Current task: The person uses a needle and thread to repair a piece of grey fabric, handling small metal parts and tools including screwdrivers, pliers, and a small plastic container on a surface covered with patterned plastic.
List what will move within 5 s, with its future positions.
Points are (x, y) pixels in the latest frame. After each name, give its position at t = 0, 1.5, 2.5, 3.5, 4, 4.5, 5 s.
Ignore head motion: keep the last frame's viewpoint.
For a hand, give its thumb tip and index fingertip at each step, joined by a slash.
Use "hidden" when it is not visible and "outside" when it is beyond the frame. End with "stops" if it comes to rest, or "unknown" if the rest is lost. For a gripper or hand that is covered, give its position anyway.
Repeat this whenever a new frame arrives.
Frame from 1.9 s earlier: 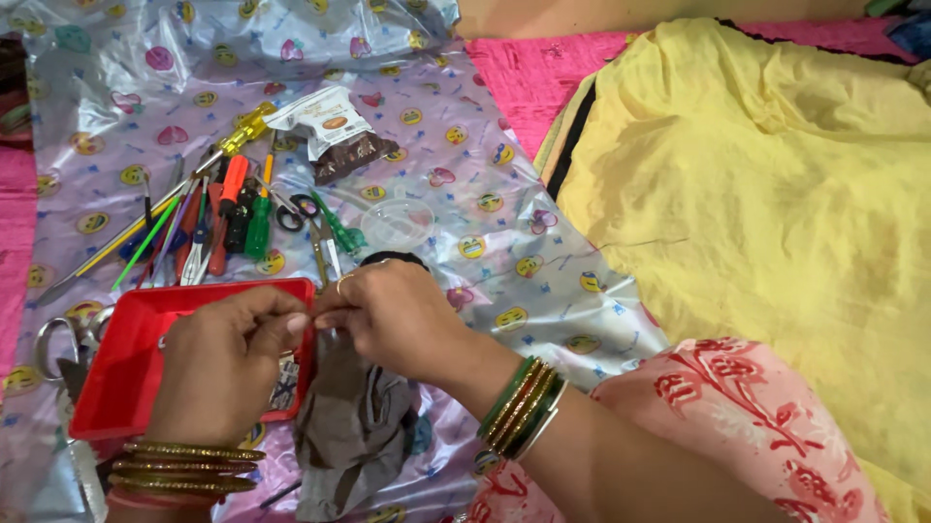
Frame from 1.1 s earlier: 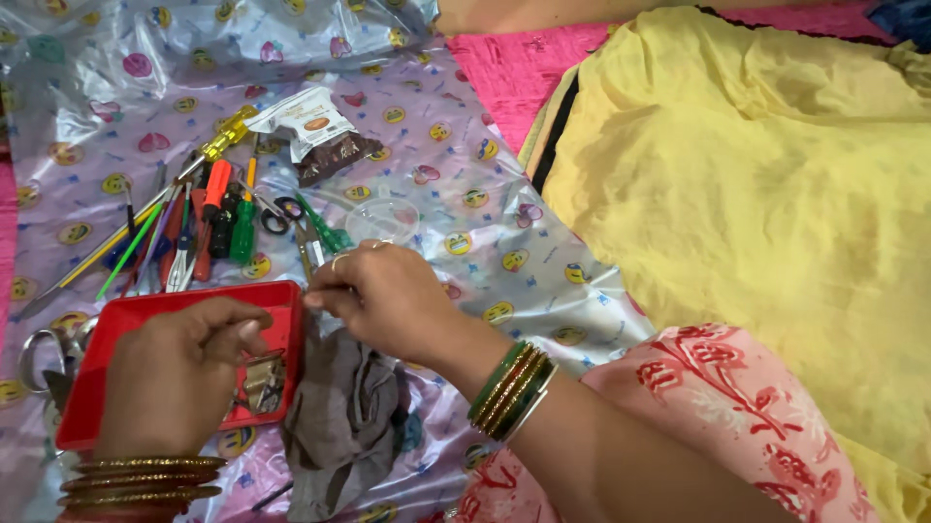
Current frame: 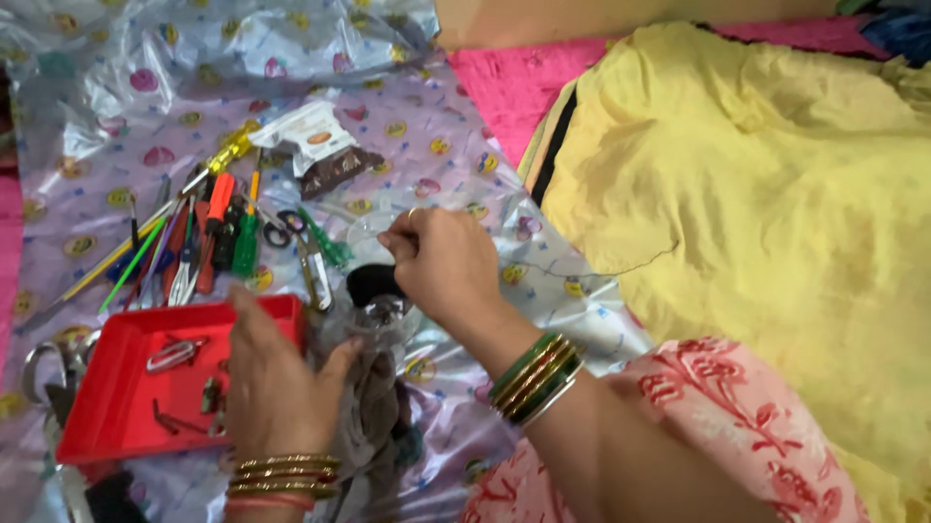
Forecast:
grey cloth: (364, 421) (219, 352) (289, 366) (320, 343) (293, 343) (161, 355) (288, 331)
thin black wire: (538, 266) (554, 344) (569, 374) (562, 393) (546, 386) (571, 383) (535, 385)
left hand: (348, 341)/(236, 287) (201, 299)/(239, 293) (265, 316)/(273, 306) (297, 322)/(317, 300) (269, 319)/(279, 306) (171, 312)/(204, 291) (259, 313)/(276, 300)
right hand: (385, 236)/(394, 237) (368, 264)/(376, 265) (308, 354)/(331, 363) (331, 289)/(338, 320) (313, 348)/(316, 355) (326, 314)/(317, 317) (314, 317)/(318, 344)

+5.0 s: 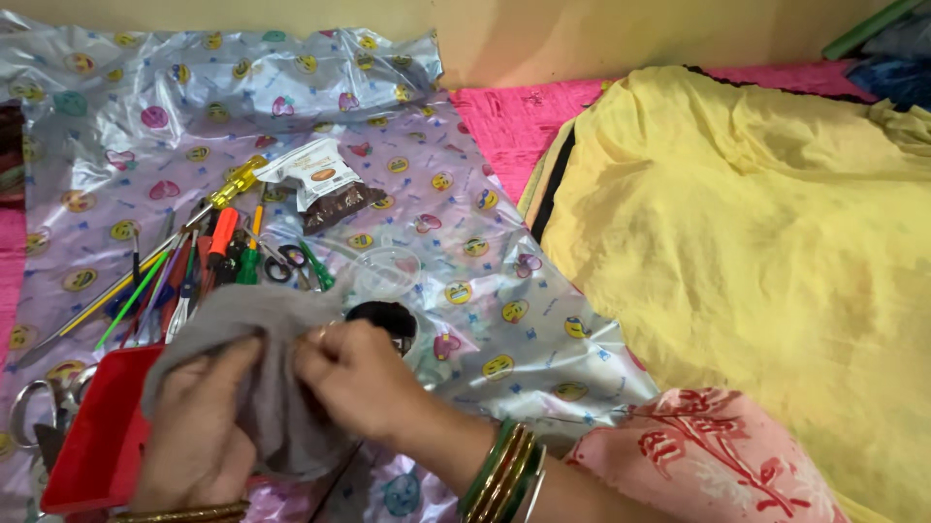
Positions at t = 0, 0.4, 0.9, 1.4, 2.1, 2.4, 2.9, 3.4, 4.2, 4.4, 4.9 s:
grey cloth: (269, 370) (218, 373) (313, 388) (342, 385) (268, 434) (315, 429) (342, 422) (361, 419) (237, 417) (171, 402) (333, 404)
thin black wire: (524, 418) (460, 395) (371, 361) (388, 277) (362, 302) (351, 312) (405, 308) (374, 305) (410, 263) (358, 272) (352, 293)
left hand: (245, 346)/(263, 332) (177, 314)/(220, 308) (287, 335)/(319, 325) (315, 359)/(341, 360) (290, 381)/(312, 364) (289, 380)/(316, 368) (322, 399)/(344, 392) (344, 364)/(363, 361) (297, 395)/(309, 377) (313, 376)/(328, 366) (332, 376)/(346, 366)
right hand: (299, 350)/(304, 378) (312, 359)/(333, 386) (331, 286)/(315, 290) (377, 273)/(369, 268) (425, 234)/(393, 246) (345, 292)/(318, 311) (417, 245)/(415, 259) (377, 275)/(375, 282) (429, 228)/(425, 235) (372, 254)/(369, 254) (360, 253)/(337, 276)

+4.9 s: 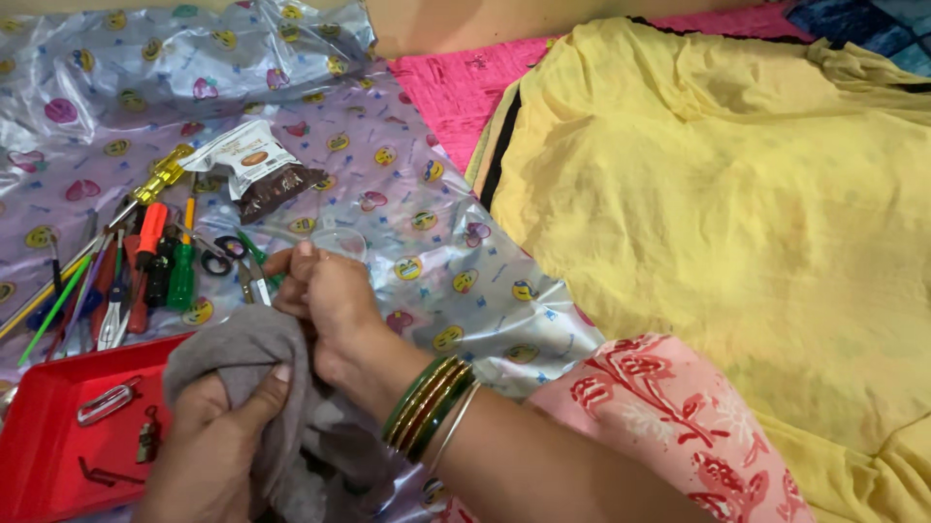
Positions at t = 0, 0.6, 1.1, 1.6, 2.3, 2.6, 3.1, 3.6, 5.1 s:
grey cloth: (284, 400) (273, 437) (244, 412) (216, 410) (129, 407) (178, 398) (170, 405) (173, 395) (184, 403)
thin black wire: (294, 283) (322, 356) (347, 418) (323, 444) (286, 396) (271, 376) (246, 343) hidden (257, 384)
left hand: (280, 371)/(295, 359) (280, 407)/(301, 396) (201, 369)/(234, 358) (175, 373)/(193, 357) (123, 366)/(128, 357) (161, 360)/(172, 352) (152, 364)/(170, 363) (128, 342)/(163, 336) (177, 341)/(175, 340)
right hand: (298, 241)/(274, 267) (447, 163)/(437, 177) (242, 362)/(262, 371) (215, 375)/(245, 394) (216, 387)/(238, 425) (222, 370)/(251, 406) (236, 357)/(255, 397) (201, 395)/(247, 432) (209, 361)/(220, 402)

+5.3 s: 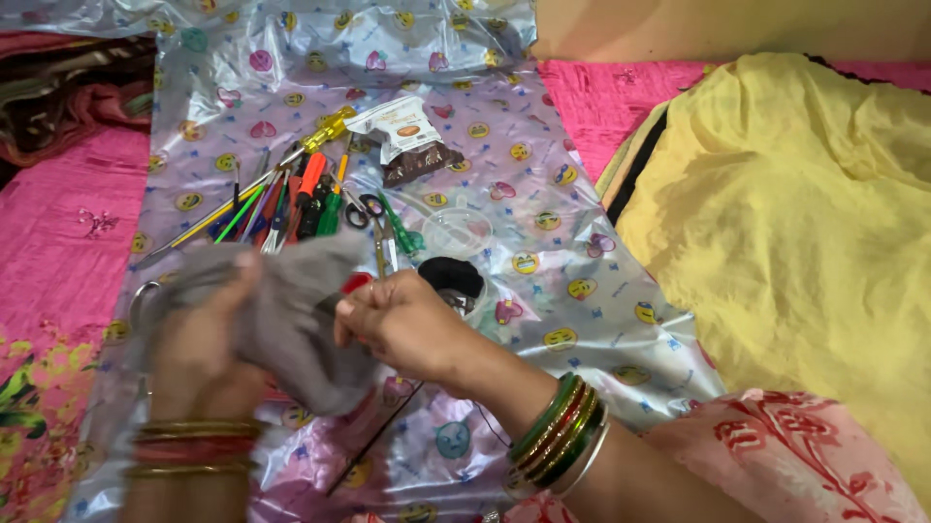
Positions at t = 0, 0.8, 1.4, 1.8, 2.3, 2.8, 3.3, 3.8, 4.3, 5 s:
grey cloth: (284, 320) (372, 336) (423, 357) (371, 351) (384, 353) (377, 357) (326, 362) (454, 414) stops
thin black wire: (393, 341) (400, 267) (446, 257) (487, 234) (431, 233) (424, 235) (546, 177) (393, 241) (361, 276) (373, 294)
left hand: (257, 262)/(269, 273) (358, 293)/(372, 296) (396, 306)/(396, 293) (343, 299)/(352, 288) (361, 293)/(370, 280) (360, 295)/(366, 283) (313, 321)/(321, 298) (431, 350)/(410, 343) (291, 275)/(297, 267) (284, 288)/(294, 256)
right hand: (335, 311)/(339, 346) (395, 209)/(362, 221) (445, 219)/(423, 226) (502, 195)/(484, 198) (415, 227)/(399, 238) (428, 222)/(407, 236) (544, 163)/(519, 175) (391, 228)/(380, 257) (359, 276)/(362, 304) (374, 299)/(374, 311)

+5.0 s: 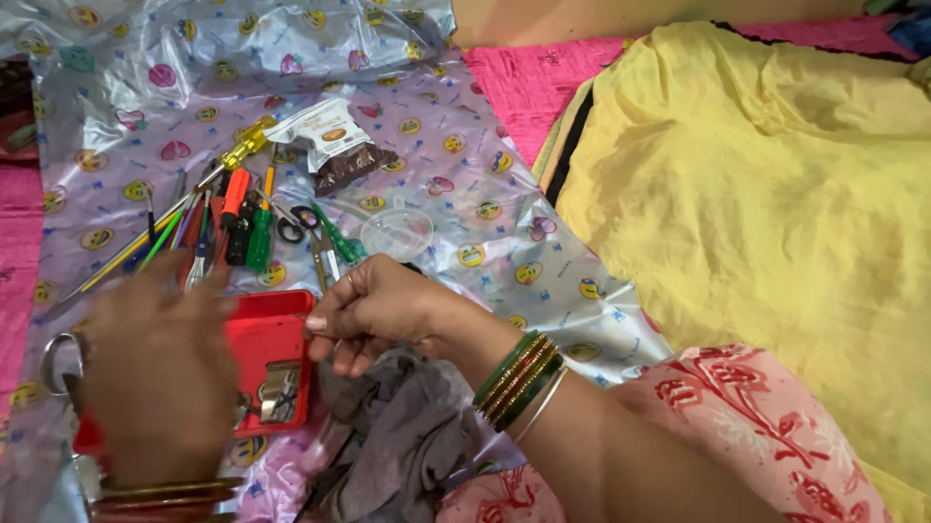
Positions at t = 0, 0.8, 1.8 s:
thin black wire: (313, 320) (309, 331) (286, 322)
left hand: (211, 327)/(218, 291) (284, 336)/(304, 299) (254, 297)/(265, 270)
right hand: (314, 325)/(316, 336) (320, 351)/(297, 349) (307, 338)/(265, 328)

